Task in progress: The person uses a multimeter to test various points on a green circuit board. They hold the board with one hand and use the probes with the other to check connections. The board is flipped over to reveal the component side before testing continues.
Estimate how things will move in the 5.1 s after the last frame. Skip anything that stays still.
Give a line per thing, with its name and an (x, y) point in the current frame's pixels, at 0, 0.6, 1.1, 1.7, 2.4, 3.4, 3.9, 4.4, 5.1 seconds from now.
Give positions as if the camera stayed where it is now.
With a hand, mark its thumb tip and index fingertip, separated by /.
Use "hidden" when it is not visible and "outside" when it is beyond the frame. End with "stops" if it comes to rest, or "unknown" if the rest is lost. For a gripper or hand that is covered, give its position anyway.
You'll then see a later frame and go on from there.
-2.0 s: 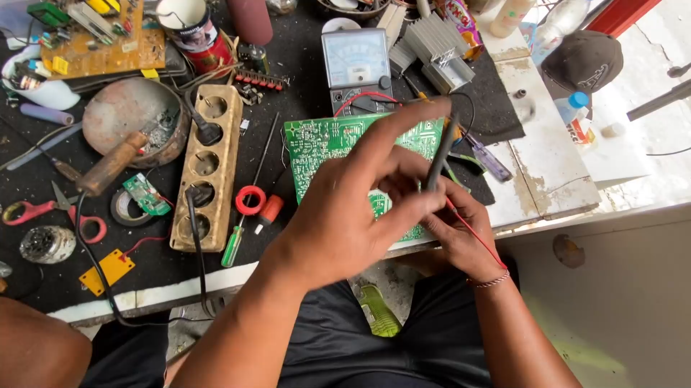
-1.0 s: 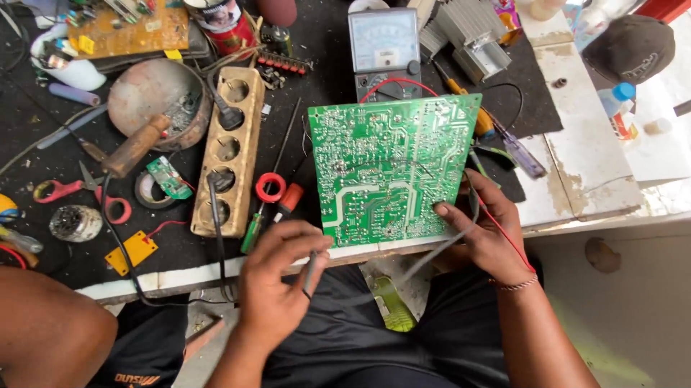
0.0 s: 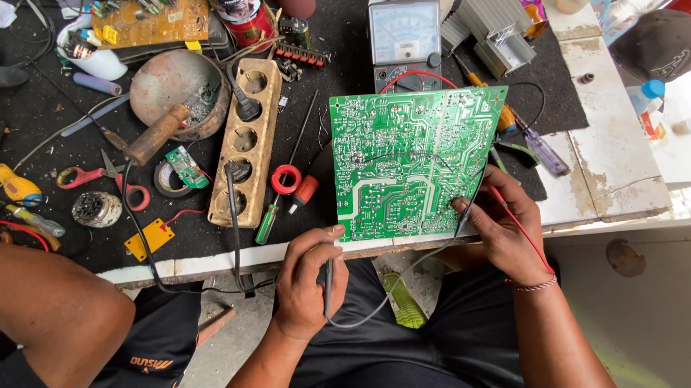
black multimeter probe: (328, 280) (328, 289) (331, 275) (325, 273) (319, 266) stops
red multimeter probe: (499, 197) (497, 196) (497, 195) (497, 197) (495, 199) (501, 200) (496, 205) (482, 208) (480, 225)
right hand: (458, 205)/(468, 169) (458, 206)/(468, 170) (458, 206)/(468, 170) (456, 206)/(467, 170) (455, 201)/(470, 171) (475, 217)/(478, 201) (506, 214)/(500, 195) (481, 212)/(476, 199) (478, 227)/(471, 220)

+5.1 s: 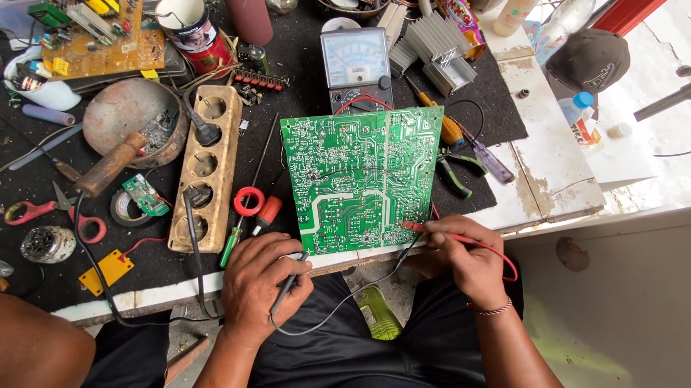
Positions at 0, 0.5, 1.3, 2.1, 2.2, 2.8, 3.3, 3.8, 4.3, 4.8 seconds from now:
red multimeter probe: (437, 233) (431, 229) (424, 223) stops
left hand: (300, 264)/(305, 271) (299, 263)/(303, 270) (298, 260)/(299, 269) (301, 267)/(304, 267) (300, 267)/(306, 265) (314, 277)/(312, 267) (305, 274)/(305, 266) (309, 276)/(308, 259) (312, 272)/(314, 256) (308, 268)/(311, 258)
right hand: (436, 235)/(429, 229) (423, 235)/(421, 225) (415, 225)/(411, 215) stops

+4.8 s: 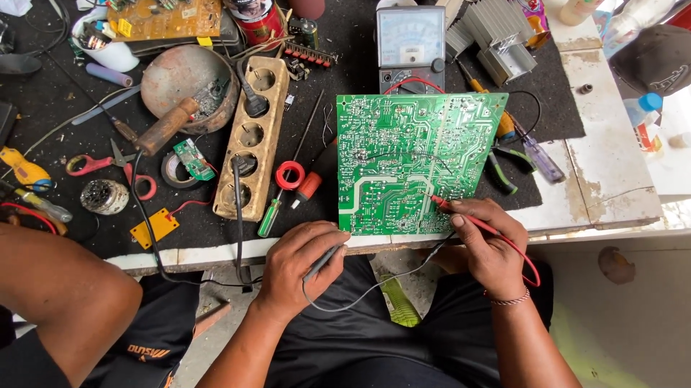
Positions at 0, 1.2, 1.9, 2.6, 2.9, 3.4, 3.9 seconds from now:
green circuit board: (416, 164) (416, 163) (415, 164) (389, 150) (389, 149) (395, 154) (416, 167)
red multimeter probe: (465, 216) (464, 214) (465, 214) (471, 204) (476, 158) (483, 178) (498, 207)
right hand: (455, 216)/(455, 209) (454, 216)/(455, 208) (454, 216)/(454, 206) (453, 209)/(450, 198) (445, 170)/(462, 145) (451, 175)/(467, 164) (460, 200)/(481, 187)

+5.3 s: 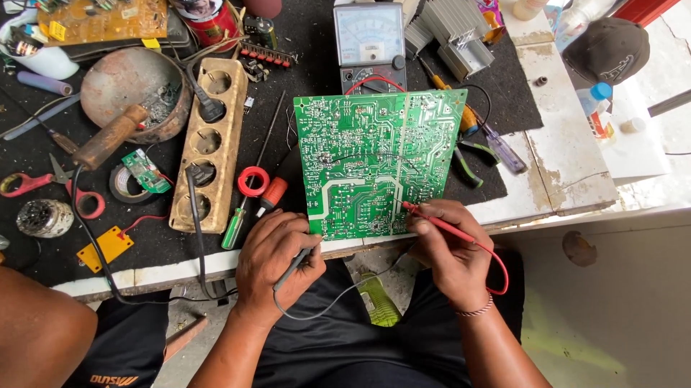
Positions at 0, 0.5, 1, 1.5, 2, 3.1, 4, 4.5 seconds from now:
red multimeter probe: (436, 222) (434, 227) (434, 225) (430, 226) (433, 227) (434, 226) (451, 222) (429, 235)
right hand: (420, 222)/(424, 209) (415, 222)/(423, 216) (413, 221)/(415, 216) (410, 223)/(413, 220) (412, 222)/(413, 219) (412, 217)/(410, 213) (427, 220)/(425, 211) (403, 229)/(403, 221)

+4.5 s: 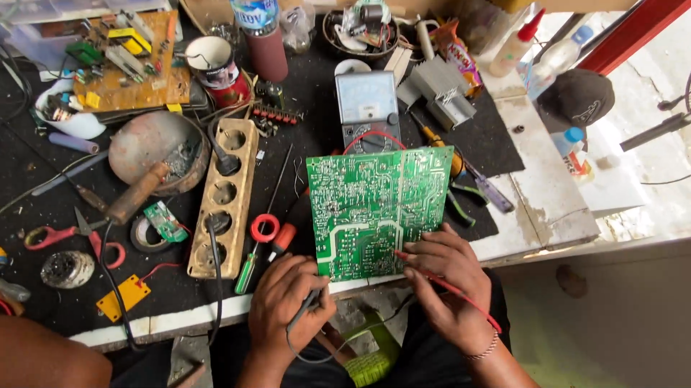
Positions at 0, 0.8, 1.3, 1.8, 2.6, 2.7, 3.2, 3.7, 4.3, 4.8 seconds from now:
red multimeter probe: (432, 277) (392, 264) (390, 264) (390, 267) (436, 264) (435, 264) (438, 274) (434, 278) (429, 281) (424, 281)
right hand: (407, 272)/(407, 265) (375, 264)/(376, 256) (373, 261)/(372, 255) (376, 266)/(374, 259) (417, 258)/(418, 252) (415, 258)/(415, 252) (417, 264)/(415, 261) (412, 270)/(410, 270) (409, 277)/(407, 276) (405, 278)/(403, 275)

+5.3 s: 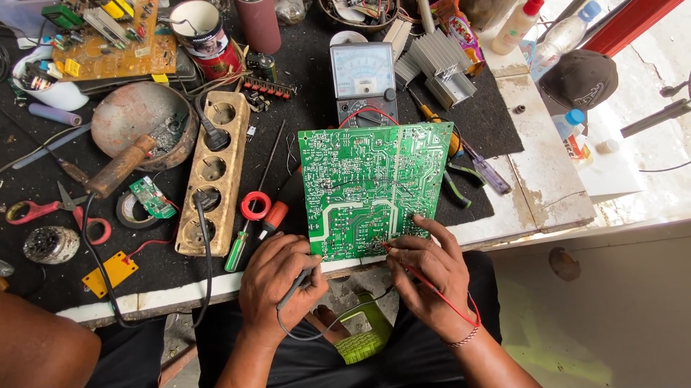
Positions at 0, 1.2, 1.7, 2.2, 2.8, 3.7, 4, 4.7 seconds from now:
black multimeter probe: (294, 289) (293, 288) (295, 286) (295, 287) (294, 287) (294, 287) (294, 286) (289, 303)
red multimeter probe: (412, 271) (483, 368) hidden hidden hidden hidden hidden hidden
right hand: (392, 262)/(393, 259) (534, 387)/(509, 375) unknown

